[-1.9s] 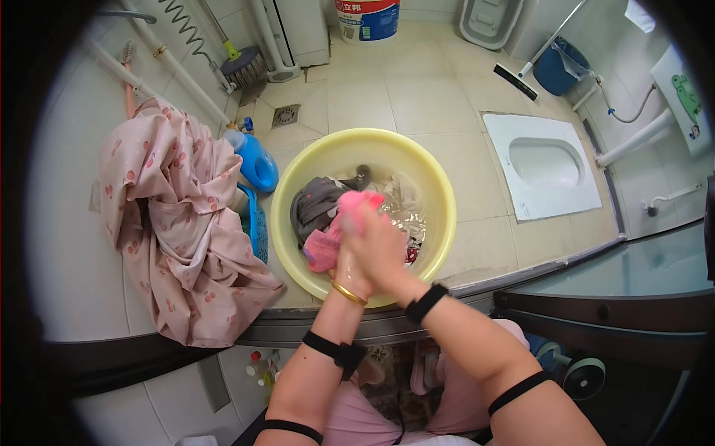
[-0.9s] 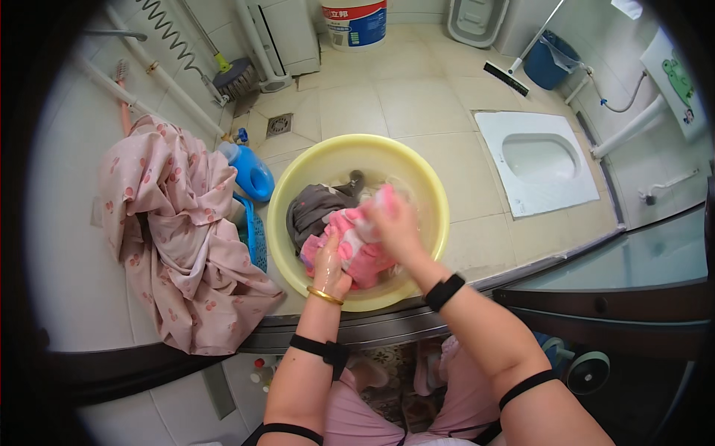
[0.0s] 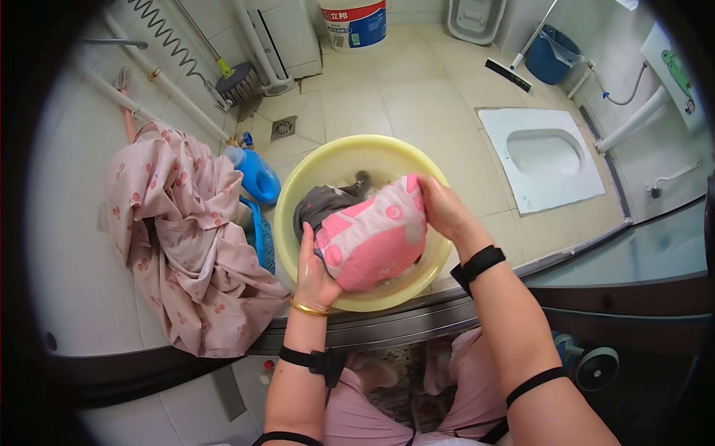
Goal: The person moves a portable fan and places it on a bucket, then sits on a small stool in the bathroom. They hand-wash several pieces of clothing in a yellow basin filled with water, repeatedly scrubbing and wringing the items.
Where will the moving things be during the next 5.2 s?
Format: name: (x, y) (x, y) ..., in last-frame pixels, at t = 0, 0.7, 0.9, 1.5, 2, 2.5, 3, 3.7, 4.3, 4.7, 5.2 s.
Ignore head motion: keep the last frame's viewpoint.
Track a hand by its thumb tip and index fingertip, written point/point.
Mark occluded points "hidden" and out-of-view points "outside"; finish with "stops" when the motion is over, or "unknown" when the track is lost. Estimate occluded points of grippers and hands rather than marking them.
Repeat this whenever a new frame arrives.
pink patterned cloth: (371, 236) (349, 242) (350, 232) (336, 228) (357, 235) (336, 224) (320, 215) (348, 225) (336, 226) (359, 241) (375, 227)
left hand: (311, 222)/(351, 216) (270, 218)/(318, 205) (293, 213)/(332, 202) (350, 216)/(365, 211) (344, 206)/(360, 201) (278, 204)/(289, 190) (315, 220)/(339, 207) (312, 206)/(326, 197) (356, 213)/(370, 205) (388, 228)/(387, 223) (359, 221)/(393, 213)
right hand: (413, 174)/(398, 181) (397, 243)/(398, 225) (381, 208)/(378, 207) (345, 226)/(357, 225) (357, 202)/(355, 204) (361, 220)/(341, 220) (325, 239)/(334, 232) (369, 206)/(357, 202) (340, 230)/(347, 227) (384, 210)/(389, 219) (409, 203)/(390, 188)

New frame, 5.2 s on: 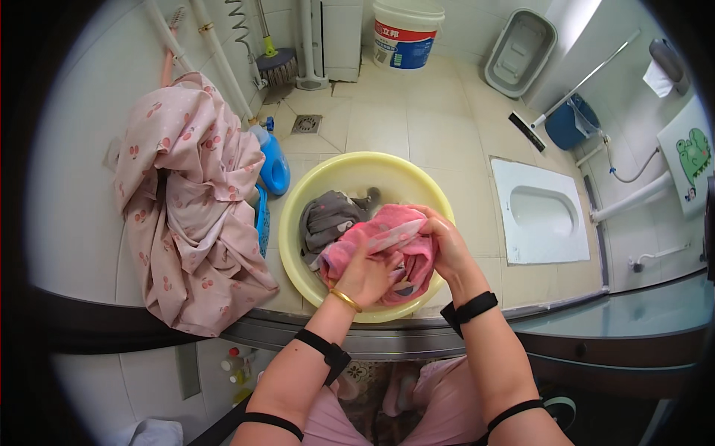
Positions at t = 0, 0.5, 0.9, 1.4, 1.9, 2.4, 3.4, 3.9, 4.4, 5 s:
pink patterned cloth: (382, 243) (340, 238) (364, 249) (376, 242) (379, 249) (385, 242) (359, 239) (369, 241) (364, 244) (365, 236)
left hand: (369, 233)/(401, 234) (350, 216)/(365, 223) (368, 221)/(381, 223) (350, 195)/(375, 194) (329, 205)/(374, 206) (354, 217)/(361, 213) (352, 221)/(384, 226) (365, 228)/(378, 227) (319, 196)/(359, 196) (364, 218)/(387, 217)
right hand: (421, 228)/(405, 210) (359, 240)/(368, 229) (380, 224)/(388, 226) (401, 213)/(393, 215) (399, 247)/(388, 245) (419, 223)/(404, 206) (360, 246)/(371, 237) (376, 234)/(380, 233) (379, 263)/(379, 231) (376, 229)/(387, 221)

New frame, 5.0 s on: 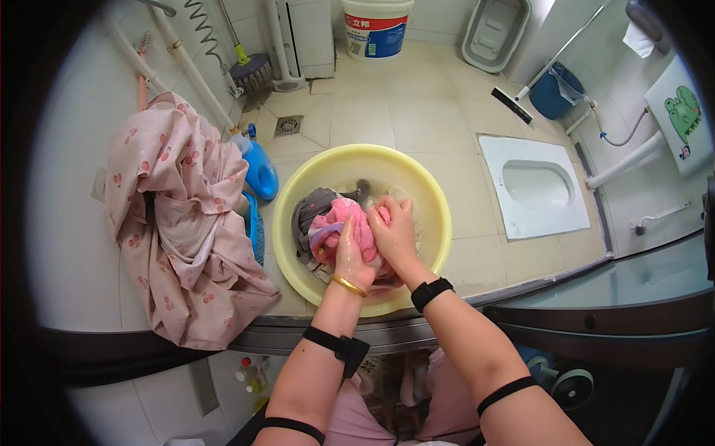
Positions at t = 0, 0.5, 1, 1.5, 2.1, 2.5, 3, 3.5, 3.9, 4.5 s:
pink patterned cloth: (349, 232) (317, 234) (335, 239) (337, 232) (334, 231) (344, 228) (334, 229) (315, 234) (353, 232) (349, 241)
left hand: (345, 214)/(369, 209) (339, 224)/(360, 217) (265, 209)/(286, 197) (296, 203)/(339, 199) (296, 204)/(324, 181) (304, 212)/(310, 186) (347, 218)/(367, 217) (342, 228)/(356, 226) (315, 207)/(332, 200) (364, 229)/(374, 230)
right hand: (358, 224)/(368, 214) (334, 239)/(343, 233) (373, 248)/(367, 234) (374, 255)/(350, 231) (359, 260)/(362, 203) (377, 215)/(373, 212) (354, 227)/(366, 224) (346, 232)/(353, 235) (380, 205)/(377, 206) (367, 222)/(368, 229)

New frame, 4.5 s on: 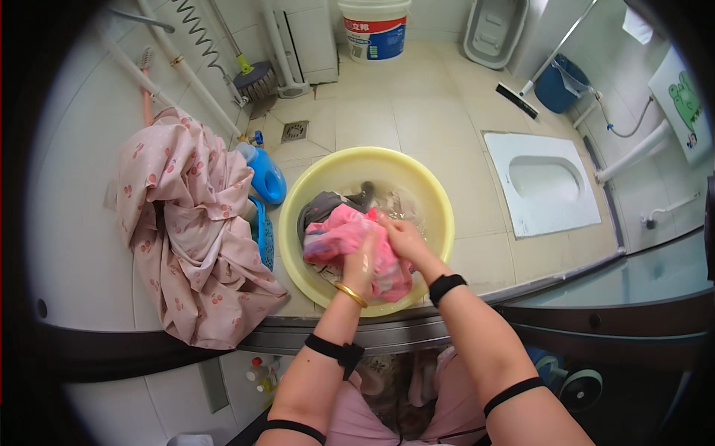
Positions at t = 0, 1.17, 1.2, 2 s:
left hand: (369, 231)/(380, 232) (357, 214)/(380, 213) (352, 217)/(375, 217) (345, 209)/(360, 204)
right hand: (372, 225)/(375, 231) (357, 232)/(368, 224) (352, 237)/(365, 230) (368, 241)/(373, 206)

